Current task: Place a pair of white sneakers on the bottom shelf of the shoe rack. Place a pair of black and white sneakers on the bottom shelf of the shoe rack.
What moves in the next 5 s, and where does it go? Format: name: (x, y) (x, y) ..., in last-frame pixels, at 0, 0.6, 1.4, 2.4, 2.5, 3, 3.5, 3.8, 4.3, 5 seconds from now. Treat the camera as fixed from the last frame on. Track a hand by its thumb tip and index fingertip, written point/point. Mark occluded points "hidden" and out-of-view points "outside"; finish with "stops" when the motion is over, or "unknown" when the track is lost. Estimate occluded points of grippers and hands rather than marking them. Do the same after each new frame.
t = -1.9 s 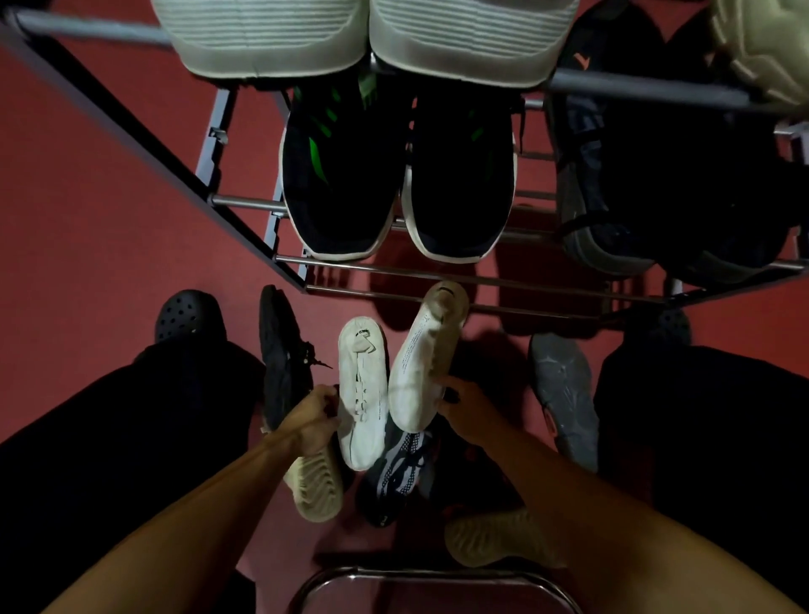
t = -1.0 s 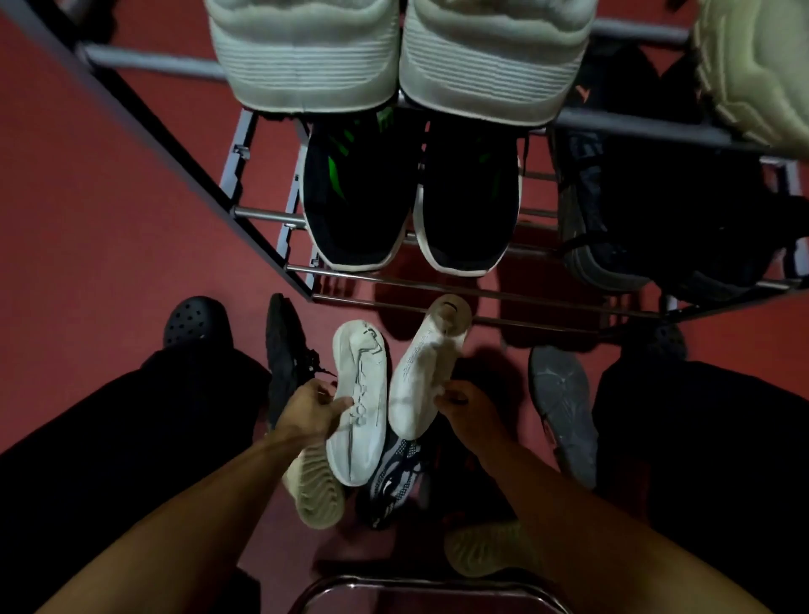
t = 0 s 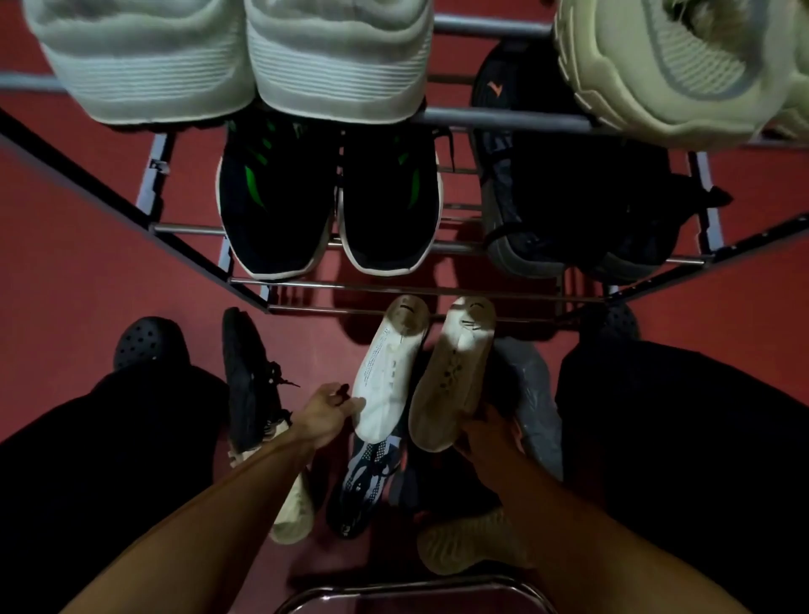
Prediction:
white lace-up sneaker: (453, 373) (446, 369) (465, 420) (418, 343) (412, 319) (397, 288) stops
white lace-up sneaker: (389, 370) (393, 371) (376, 440) (320, 368) (319, 342) (322, 292) stops
black and white patterned sneaker: (248, 377) (248, 377) (248, 377) (248, 377) (248, 377) (248, 377) (248, 377) (248, 377) (248, 377) (230, 380)
left hand: (363, 401)/(341, 391) (376, 419)/(362, 408) (359, 481)/(349, 447) (313, 413)/(309, 386) (314, 384)/(312, 360) (315, 300)/(314, 289) (334, 317)/(320, 289) (334, 313)/(321, 290) (331, 400)/(322, 392) (233, 412)/(231, 407)
right hand: (457, 419)/(463, 394) (426, 426)/(431, 431) (447, 476)/(448, 474) (422, 398)/(432, 381) (415, 366)/(425, 350) (399, 305)/(408, 291) (395, 306)/(407, 298) (396, 305)/(400, 301) (441, 404)/(445, 397) (398, 430)/(403, 423)

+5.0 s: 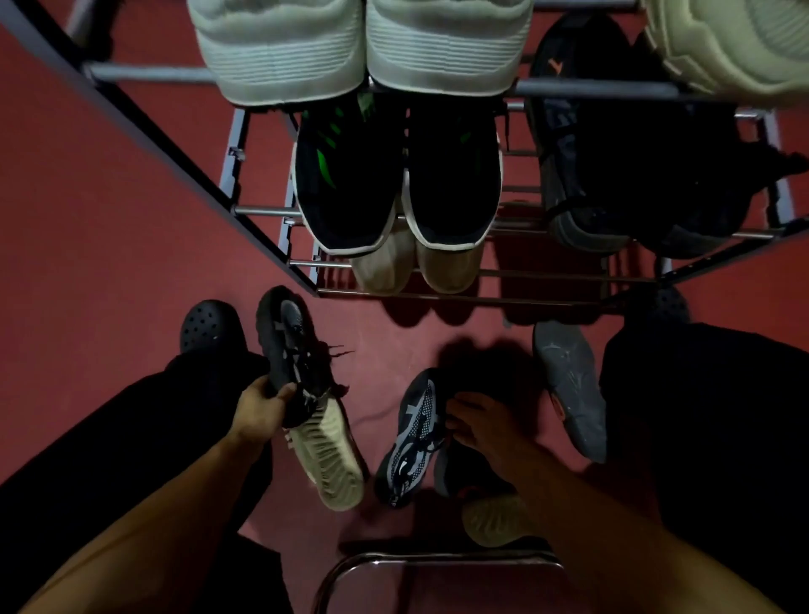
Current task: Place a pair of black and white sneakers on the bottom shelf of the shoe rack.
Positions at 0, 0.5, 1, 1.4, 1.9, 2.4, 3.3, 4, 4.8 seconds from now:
black and white patterned sneaker: (292, 354) (342, 396) (376, 380) (367, 380) (365, 379) (371, 395) (421, 415) (522, 326) (527, 289)
black and white patterned sneaker: (413, 437) (409, 438) (410, 437) (408, 438) (412, 437) (410, 438) (491, 421) (608, 338) (591, 301)
left hand: (292, 386)/(287, 382) (305, 411)/(320, 395) (346, 405)/(352, 390) (356, 435)/(363, 413) (352, 454)/(367, 428) (362, 434)/(370, 429) (400, 479)/(413, 446) (501, 409)/(529, 406) (532, 321)/(532, 283)
right hand: (447, 406)/(450, 399) (421, 388)/(428, 384) (447, 412)/(450, 398) (409, 481)/(411, 458) (401, 506)/(409, 479) (392, 518)/(398, 486) (515, 517)/(515, 460) (628, 431)/(657, 410) (602, 317)/(625, 305)

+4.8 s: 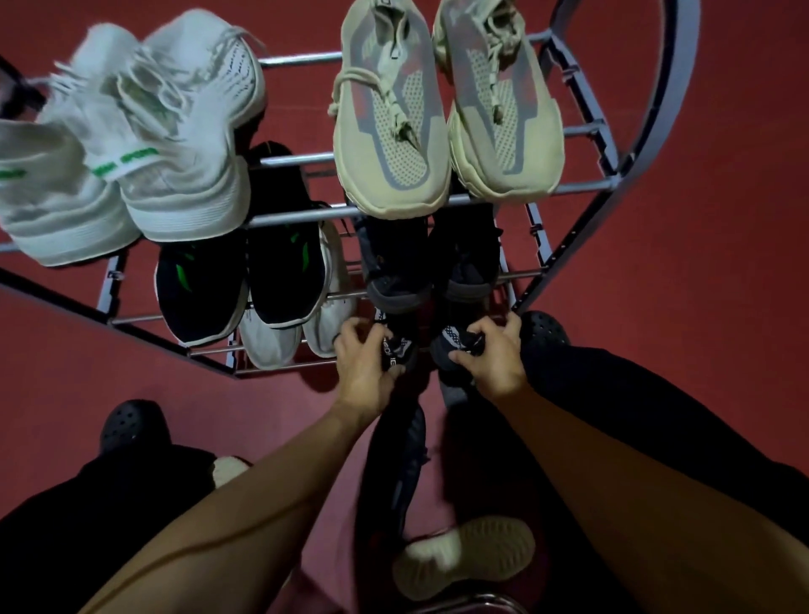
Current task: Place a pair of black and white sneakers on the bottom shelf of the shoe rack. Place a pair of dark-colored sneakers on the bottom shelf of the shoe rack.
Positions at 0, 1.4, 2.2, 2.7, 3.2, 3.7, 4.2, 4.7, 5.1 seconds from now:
black and white patterned sneaker: (397, 342) (401, 332) (400, 323) stops
black and white patterned sneaker: (458, 342) (460, 327) (453, 319) stops
dark sneaker with red accents: (403, 468) (403, 468) (403, 468) (403, 468) (397, 465) (389, 477) (394, 470) stops
dark sneaker with red accents: (460, 403) (460, 403) (460, 403) (472, 407) (461, 416) (421, 437) (444, 451) stops
left hand: (397, 370)/(390, 338) (405, 328)/(399, 334) (351, 420)/(344, 415) (367, 478)/(359, 475) (380, 469)/(368, 459) (361, 476)/(364, 470) (383, 539)/(391, 514) (371, 539)/(376, 523) (362, 536)/(370, 513)
right hand: (455, 355)/(470, 342) (459, 324)/(472, 331) (434, 401)/(437, 397) (468, 456)/(483, 444) (464, 431)/(481, 419) (424, 478)/(426, 475) (451, 435)/(460, 449) (438, 487)/(448, 508) (446, 518)/(460, 519)

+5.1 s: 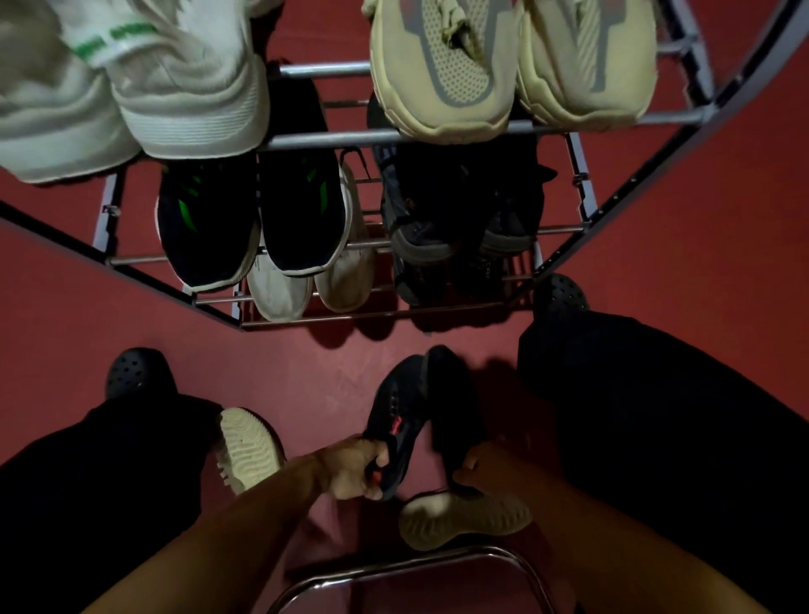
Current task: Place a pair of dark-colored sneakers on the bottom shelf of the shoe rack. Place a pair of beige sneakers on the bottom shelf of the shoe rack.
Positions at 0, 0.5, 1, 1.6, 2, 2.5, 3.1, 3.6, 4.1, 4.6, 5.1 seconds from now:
dark sneaker with red accents: (396, 425) (380, 440) (317, 435) (320, 442) (301, 399) (310, 348) (319, 350) (315, 340) (320, 329) stops
dark sneaker with red accents: (455, 414) (436, 442) (392, 415) (367, 438) (357, 392) (362, 337) (368, 338) (370, 335) (364, 325) stops
beige sneaker with ridged sole: (250, 456) (250, 456) (250, 456) (250, 456) (250, 456) (250, 456) (250, 456) (250, 456) (250, 456) (250, 456) (257, 471)
left hand: (372, 490)/(381, 468) (366, 463)/(365, 433) (312, 471)/(309, 427) (318, 501)/(321, 451) (301, 435)/(299, 447) (300, 388)/(308, 369) (323, 366)/(291, 375) (310, 352)/(304, 358) (309, 343)/(308, 334) (277, 435)/(284, 427) (261, 452)/(239, 457)
right hand: (456, 476)/(472, 478) (442, 421)/(446, 421) (394, 451)/(400, 411) (370, 484)/(370, 443) (367, 450)/(366, 406) (367, 367)/(362, 356) (365, 353)/(399, 336) (372, 352)/(380, 342) (368, 333)/(361, 328) (405, 496)/(411, 477) (381, 496)/(392, 470)

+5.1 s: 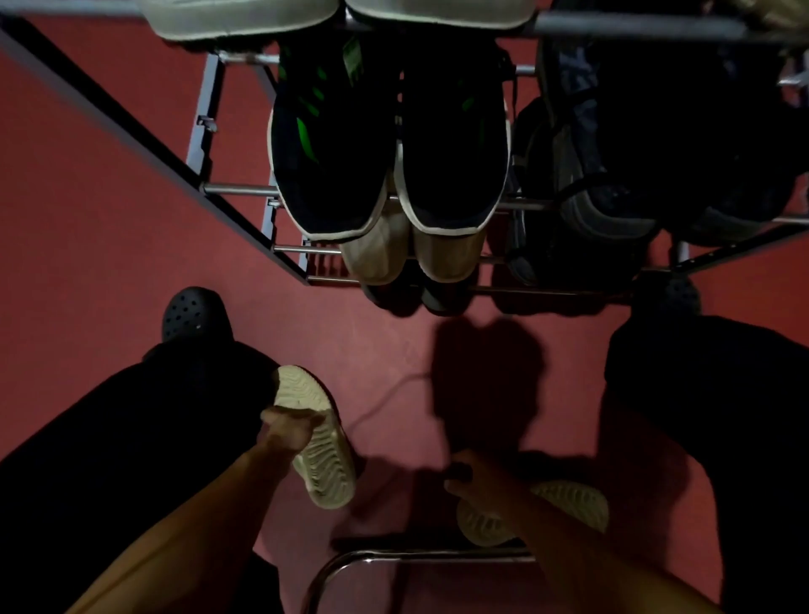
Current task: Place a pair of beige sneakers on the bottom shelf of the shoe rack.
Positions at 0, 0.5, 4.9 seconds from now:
beige sneaker with ridged sole: (315, 437) (379, 430) (451, 396)
beige sneaker with ridged sole: (533, 513) (533, 513) (425, 448)
left hand: (321, 418)/(295, 418) (395, 439)/(390, 417) (472, 491)/(464, 486)
right hand: (445, 484)/(456, 457) (448, 386)/(443, 403) (504, 438)/(504, 419)

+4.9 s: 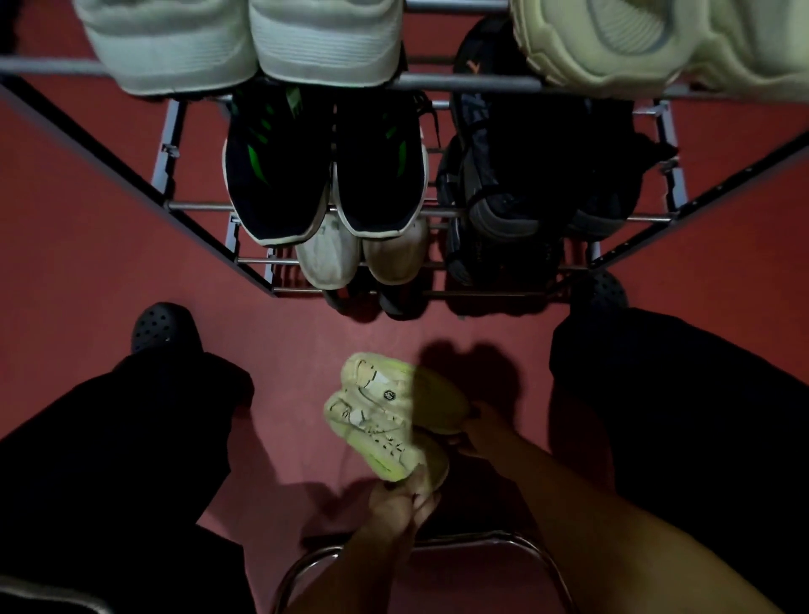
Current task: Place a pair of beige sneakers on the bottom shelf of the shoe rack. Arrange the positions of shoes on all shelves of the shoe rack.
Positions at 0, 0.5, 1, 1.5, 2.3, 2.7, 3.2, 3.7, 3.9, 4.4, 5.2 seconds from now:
beige sneaker with ridged sole: (407, 391) (498, 372) (533, 312) (511, 298) (512, 298) (506, 301) (506, 298) (517, 296) stops
beige sneaker with ridged sole: (386, 442) (449, 396) (475, 322) (461, 302) (470, 301) (469, 302) (468, 301) (462, 295) stops
left hand: (427, 477)/(423, 475) (460, 459)/(452, 430) (469, 341)/(463, 315) (457, 321)/(458, 309) (464, 328)/(475, 303) (459, 339)/(463, 298) (459, 336)/(455, 298) (438, 331)/(429, 303) (434, 319)/(418, 297) (351, 206)/(338, 129) unknown
right hand: (455, 427)/(456, 410) (519, 439)/(516, 420) (521, 337)/(520, 322) (513, 313)/(509, 305) (509, 309)/(502, 304) (506, 310)/(502, 303) (502, 309)/(500, 312) (489, 318)/(494, 297) (489, 303)/(495, 279) (573, 193)/(583, 126) unknown

